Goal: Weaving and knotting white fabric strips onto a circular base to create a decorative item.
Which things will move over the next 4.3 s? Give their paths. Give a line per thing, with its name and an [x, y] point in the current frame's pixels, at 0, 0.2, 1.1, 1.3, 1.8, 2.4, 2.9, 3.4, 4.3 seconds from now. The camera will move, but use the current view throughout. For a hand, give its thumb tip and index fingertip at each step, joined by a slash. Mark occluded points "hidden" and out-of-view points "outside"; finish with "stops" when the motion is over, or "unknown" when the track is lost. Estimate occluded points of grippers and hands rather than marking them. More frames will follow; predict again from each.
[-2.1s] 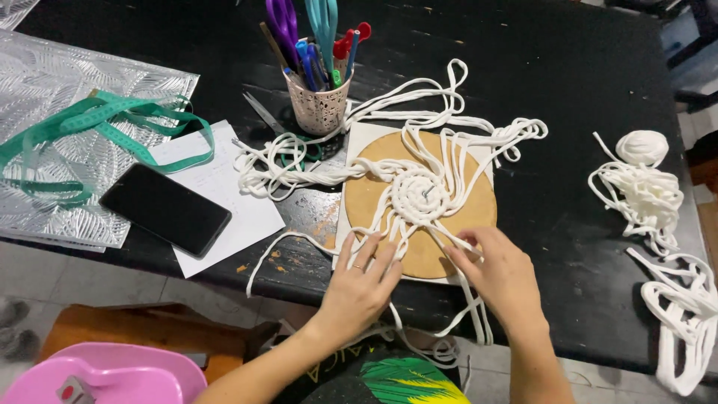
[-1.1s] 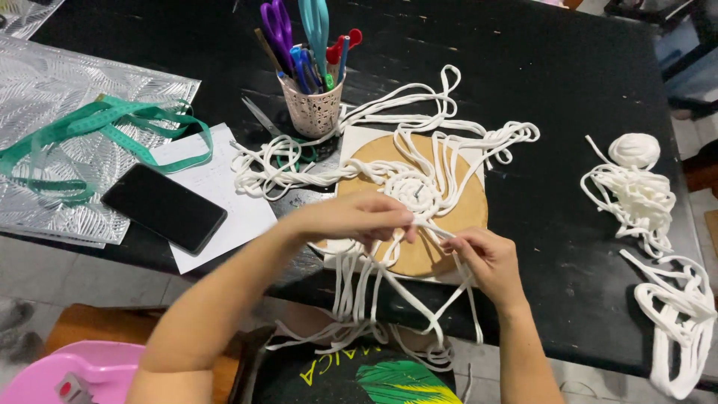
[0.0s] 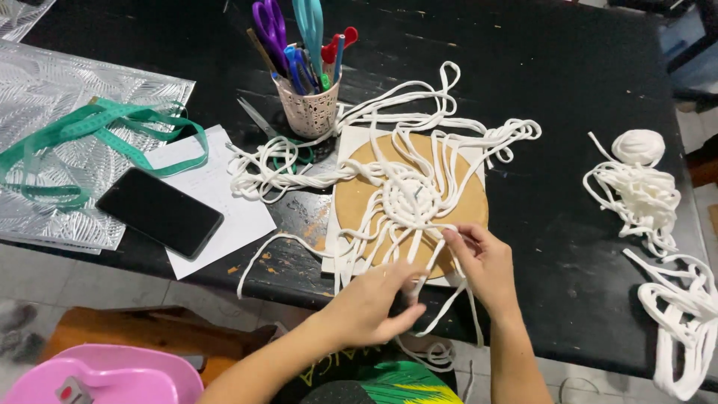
left hand: [421, 307]/[426, 276] [376, 364]/[385, 326] [409, 236]/[408, 225] [415, 232]/[412, 230] [405, 238]/[402, 247] [433, 227]/[431, 223] [433, 230]/[431, 216] [432, 250]/[425, 241] [439, 247]/[430, 228]
right hand: [446, 235]/[446, 237] [445, 234]/[444, 234] [447, 253]/[451, 233] [437, 238]/[439, 222] [428, 225]/[431, 218] [462, 226]/[451, 216] [436, 239]/[438, 233] [436, 227]/[440, 232] [437, 226]/[437, 236]

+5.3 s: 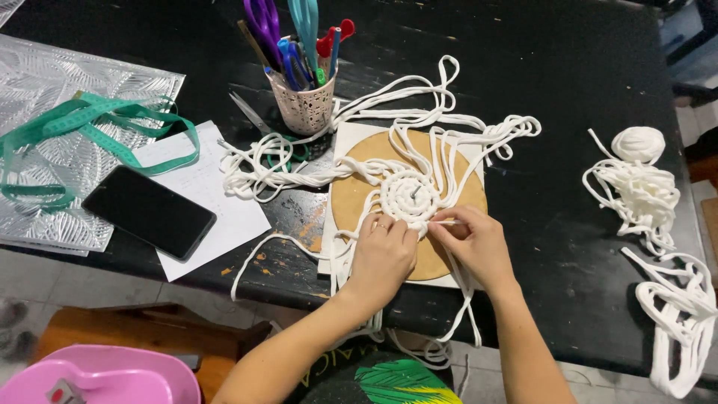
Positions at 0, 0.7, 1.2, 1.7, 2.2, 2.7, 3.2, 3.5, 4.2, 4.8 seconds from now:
left hand: [409, 237]/[407, 240] [416, 233]/[412, 225] [414, 274]/[400, 256] [369, 346]/[328, 338] [336, 353]/[324, 355] [227, 192]/[212, 152] [426, 319]/[433, 285] [456, 323]/[470, 315] [393, 159]/[401, 146] [435, 244]/[435, 233]
right hand: [427, 228]/[432, 218] [422, 237]/[431, 232] [427, 234]/[423, 228] [422, 236]/[424, 224] [419, 244]/[427, 221] [433, 284]/[439, 277] [448, 267]/[461, 278] [452, 257]/[451, 246] [454, 240]/[452, 229] [445, 246]/[446, 244]

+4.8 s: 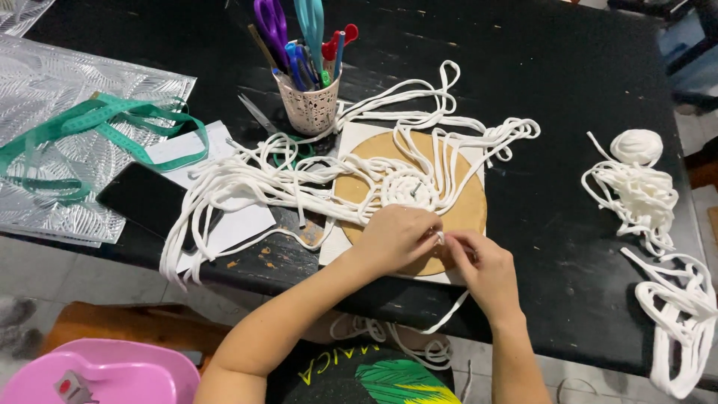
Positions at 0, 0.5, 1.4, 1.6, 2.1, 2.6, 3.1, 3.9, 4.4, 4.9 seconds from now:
left hand: [437, 238]/[437, 228] [390, 350]/[397, 311] [419, 233]/[419, 225] [415, 228]/[416, 229] [409, 237]/[408, 243] [415, 253]/[412, 250] [435, 229]/[433, 220] [431, 237]/[422, 229] [436, 267]/[421, 266] [338, 366]/[308, 375]
right hand: [446, 240]/[447, 239] [454, 232]/[451, 234] [441, 243]/[442, 216] [449, 239]/[443, 221] [429, 222]/[433, 213] [431, 218]/[432, 214] [443, 229]/[447, 220] [436, 226]/[439, 224] [439, 223]/[442, 222] [446, 219]/[443, 226]

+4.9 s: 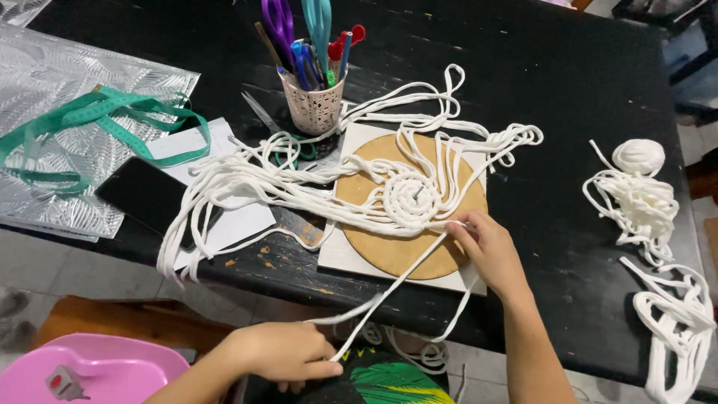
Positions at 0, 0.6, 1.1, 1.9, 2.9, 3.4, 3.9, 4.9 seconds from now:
left hand: [338, 369]/[308, 379] [437, 234]/[434, 227] [424, 241]/[417, 245] [440, 281]/[427, 231] [375, 309]/[370, 263] [373, 268]/[374, 247] [396, 286]/[393, 266] [432, 220]/[443, 195]
right hand: [450, 224]/[447, 231] [456, 219]/[447, 220] [436, 225]/[441, 215] [455, 250]/[456, 234] [419, 221]/[415, 184] [468, 216]/[469, 205] [432, 268]/[440, 265] [444, 237]/[454, 230]

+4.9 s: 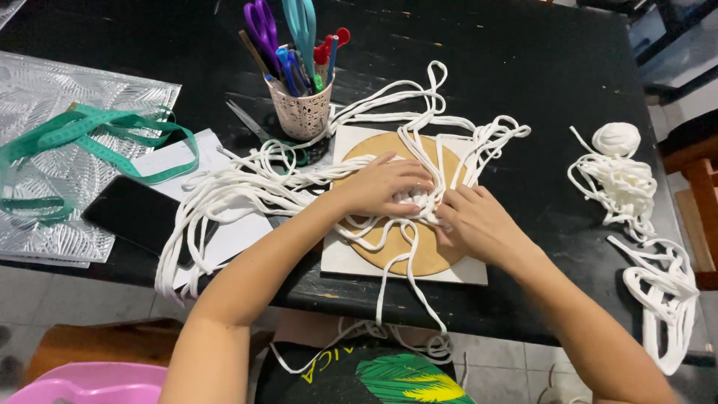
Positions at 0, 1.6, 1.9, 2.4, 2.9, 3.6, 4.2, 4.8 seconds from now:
left hand: [424, 214]/[433, 189] [418, 212]/[429, 193] [420, 211]/[429, 193] [420, 215]/[429, 173] [424, 219]/[422, 165] [417, 222]/[419, 178] [415, 216]/[420, 174] [364, 250]/[366, 237]
right hand: [436, 229]/[445, 222] [649, 183]/[680, 159] outside/[703, 316] outside/[497, 383] [439, 216]/[434, 182] [517, 158]/[519, 164] unknown

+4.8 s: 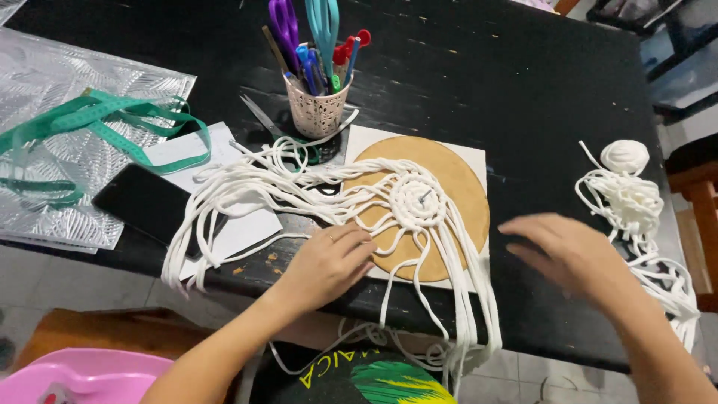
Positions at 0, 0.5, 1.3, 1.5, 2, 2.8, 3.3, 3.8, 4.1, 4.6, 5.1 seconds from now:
left hand: [372, 257]/[375, 244] [297, 257]/[288, 180] [319, 168]/[314, 152] [364, 122]/[373, 97] [392, 190]/[407, 162] [383, 264]/[388, 207] [416, 236]/[425, 183] [379, 267]/[377, 213] [382, 295]/[382, 220] [387, 280]/[381, 232] [398, 279]/[400, 256]
right hand: [513, 256]/[505, 232] [398, 161]/[401, 148] [406, 185]/[411, 170] [413, 180]/[419, 171] [425, 180]/[429, 171] [448, 166]/[463, 140] [425, 204]/[418, 169] [449, 279]/[451, 268] [434, 286]/[448, 263] [440, 278]/[447, 275] [428, 275]/[431, 272]

